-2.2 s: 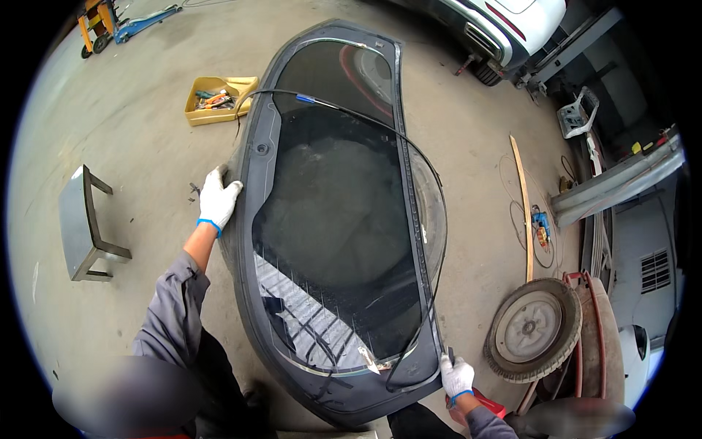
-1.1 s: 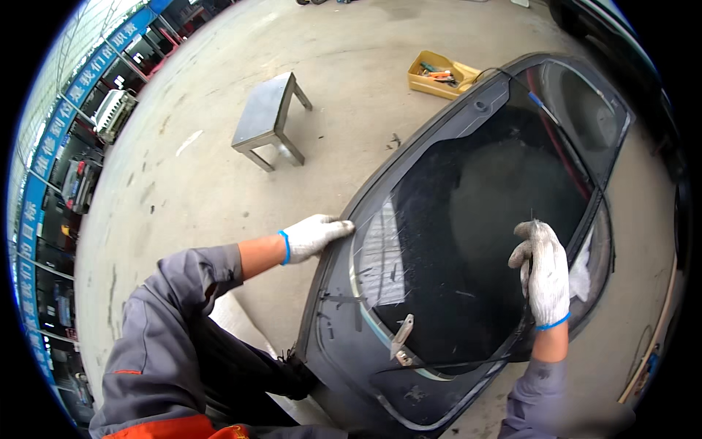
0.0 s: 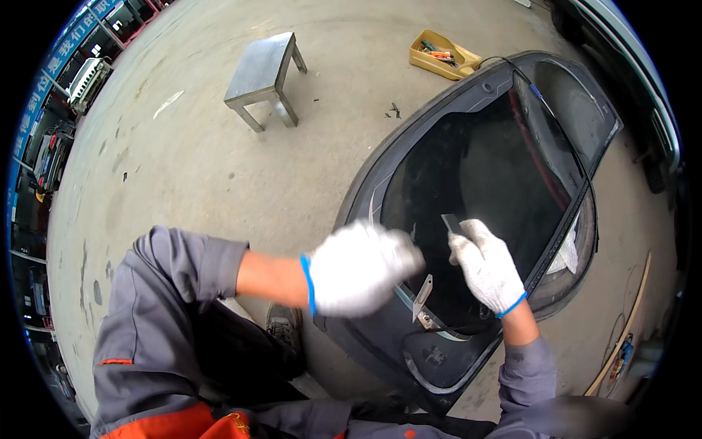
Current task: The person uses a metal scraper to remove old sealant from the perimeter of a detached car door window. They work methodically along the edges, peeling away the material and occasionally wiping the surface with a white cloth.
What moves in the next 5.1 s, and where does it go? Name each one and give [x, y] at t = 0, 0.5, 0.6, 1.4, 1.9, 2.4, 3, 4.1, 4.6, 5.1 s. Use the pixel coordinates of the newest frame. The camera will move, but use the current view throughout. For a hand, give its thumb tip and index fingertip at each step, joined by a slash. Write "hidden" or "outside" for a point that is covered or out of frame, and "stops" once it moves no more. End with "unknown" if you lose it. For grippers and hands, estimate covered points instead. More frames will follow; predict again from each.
metal scraper knife: [454, 227] [454, 215] [461, 217] [413, 219] [399, 171] [399, 163] [396, 163] [376, 194] [369, 213] [354, 251]
left hand: [386, 277]/[414, 259] [356, 197]/[381, 178] [355, 170]/[379, 151] [338, 140]/[341, 142] [370, 143]/[378, 142] [384, 151]/[401, 151] [382, 155]/[398, 159] [362, 184]/[379, 189] [352, 204]/[370, 208] [335, 242]/[355, 246]
right hand: [455, 238]/[458, 234] [454, 229]/[454, 227] [460, 230]/[457, 232] [422, 220]/[432, 227] [402, 170]/[418, 177] [403, 164]/[419, 169] [401, 166]/[416, 168] [384, 197]/[396, 197] [374, 217]/[389, 215] [360, 252]/[377, 250]

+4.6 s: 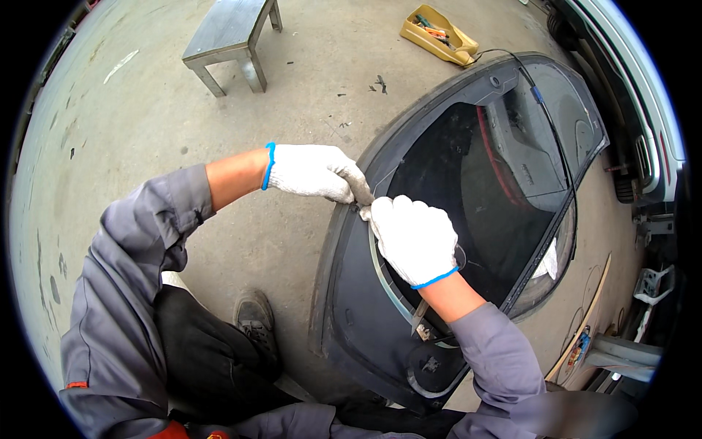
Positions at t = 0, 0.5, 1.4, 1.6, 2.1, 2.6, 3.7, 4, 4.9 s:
metal scraper knife: [365, 212] [348, 258] [364, 236] [364, 235] [373, 202] [363, 199] [350, 248] [346, 262] [339, 301]
left hand: [346, 201]/[365, 205] [327, 249]/[348, 252] [339, 186]/[358, 188] [340, 195]/[357, 199] [349, 167]/[368, 162] [350, 191]/[371, 191] [324, 240]/[347, 240] [323, 255]/[347, 254] [309, 294]/[334, 291]
right hand: [373, 218]/[388, 216] [355, 259]/[375, 258] [375, 241]/[393, 247] [374, 240]/[394, 246] [382, 207]/[398, 211] [375, 204]/[391, 206] [355, 252]/[375, 253] [353, 264]/[373, 266] [354, 300]/[365, 297]

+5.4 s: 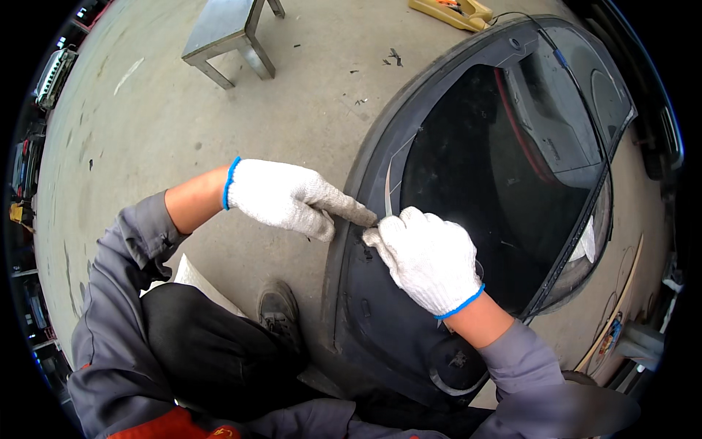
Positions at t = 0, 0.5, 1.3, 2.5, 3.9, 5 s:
metal scraper knife: [371, 233] [361, 258] [356, 291] [466, 161] [555, 191] [549, 182]
left hand: [332, 238]/[368, 223] [327, 254]/[358, 249] [320, 287]/[343, 287] [226, 124]/[272, 89] [346, 301]/[348, 290] [342, 301]/[343, 294]
right hand: [374, 240]/[394, 240] [372, 260]/[388, 258] [375, 287]/[385, 287] [492, 156]/[492, 164] [575, 202]/[571, 212] [564, 197]/[562, 188]

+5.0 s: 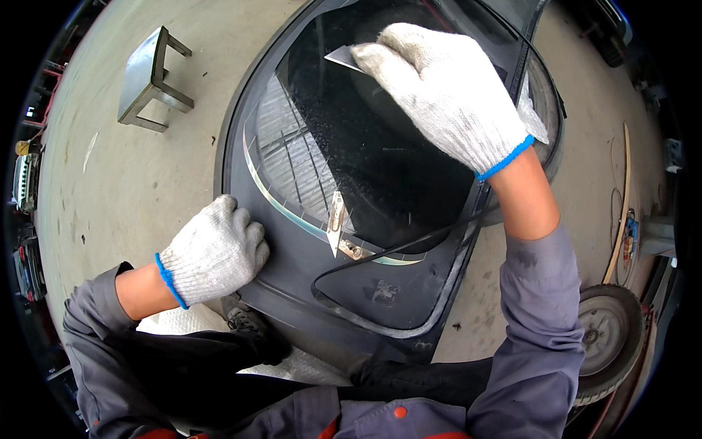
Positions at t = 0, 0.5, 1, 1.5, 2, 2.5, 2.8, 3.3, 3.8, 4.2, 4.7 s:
metal scraper knife: [347, 58] [350, 59] [339, 67] [334, 99] [267, 234] [251, 217] [253, 227] [255, 242] [259, 257] [268, 273] [272, 260]
left hand: [243, 255]/[242, 248] [244, 256]/[240, 241] [245, 255]/[238, 241] [172, 153]/[171, 152] [217, 164]/[223, 157] [216, 226]/[243, 217] [214, 231]/[240, 222] [224, 252]/[247, 235] [230, 263]/[250, 248] [241, 284]/[260, 269] [212, 206]/[237, 193]
right hand: [366, 59]/[385, 57] [368, 57]/[385, 58] [357, 64]/[383, 66] [351, 93]/[384, 103] [273, 223]/[293, 213] [258, 219]/[274, 208] [263, 224]/[277, 217] [272, 232]/[279, 230] [273, 244]/[284, 241] [284, 262]/[294, 258] [282, 256]/[302, 244]

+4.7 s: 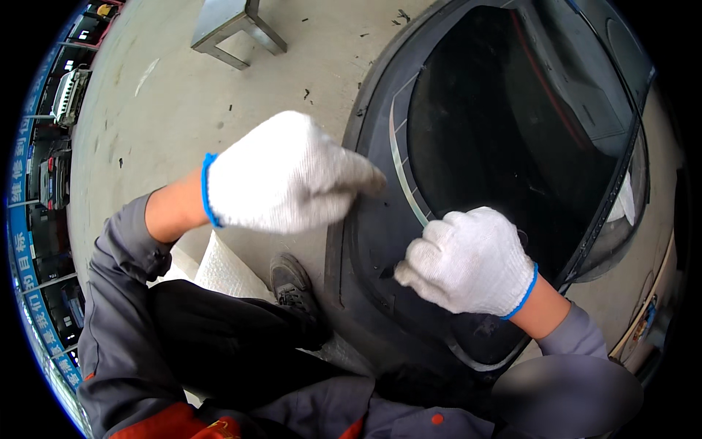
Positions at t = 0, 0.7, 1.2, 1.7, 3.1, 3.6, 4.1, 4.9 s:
metal scraper knife: [392, 273] [369, 234] [387, 262] [463, 198] [638, 213] [622, 168] hidden [554, 13]
long black rubber seal strip: [643, 132] [643, 132] [643, 132] [643, 132] [626, 186] [617, 153] [625, 144] outside
left hand: [342, 197]/[379, 189] [331, 234]/[360, 225] [341, 266]/[369, 260] [368, 352]/[406, 342] [553, 222]/[590, 224] [497, 398]/[524, 412] [421, 192]/[427, 180] outside
right hand: [406, 273]/[432, 266] [381, 236]/[403, 229] [409, 255]/[434, 242] [490, 207]/[500, 211] [634, 197]/[637, 210] [613, 167]/[615, 163] unknown

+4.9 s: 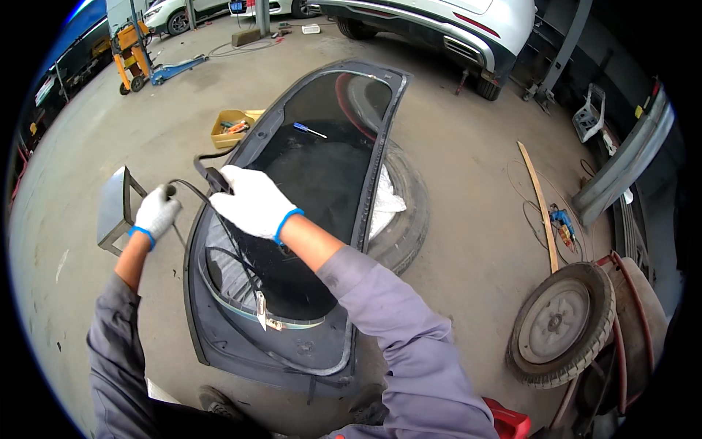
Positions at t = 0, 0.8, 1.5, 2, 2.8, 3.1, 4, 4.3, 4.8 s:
metal scraper knife: [217, 182] [421, 189] [447, 234] [454, 233] [450, 227] stops
long black rubber seal strip: [195, 189] [188, 225] [190, 223] [209, 220] [193, 223] stops
left hand: [172, 203]/[173, 192] [168, 244]/[171, 231] [174, 208]/[176, 215] [191, 217]/[188, 214] [181, 193]/[176, 184] [188, 192]/[187, 180] [343, 397]/[361, 363] [341, 370]/[358, 336] [341, 376]/[362, 347]
right hand: [220, 195]/[231, 188] [408, 172]/[408, 179] [443, 203]/[442, 216] [447, 199]/[444, 211] [443, 193]/[444, 202] [442, 194]/[442, 203] stops

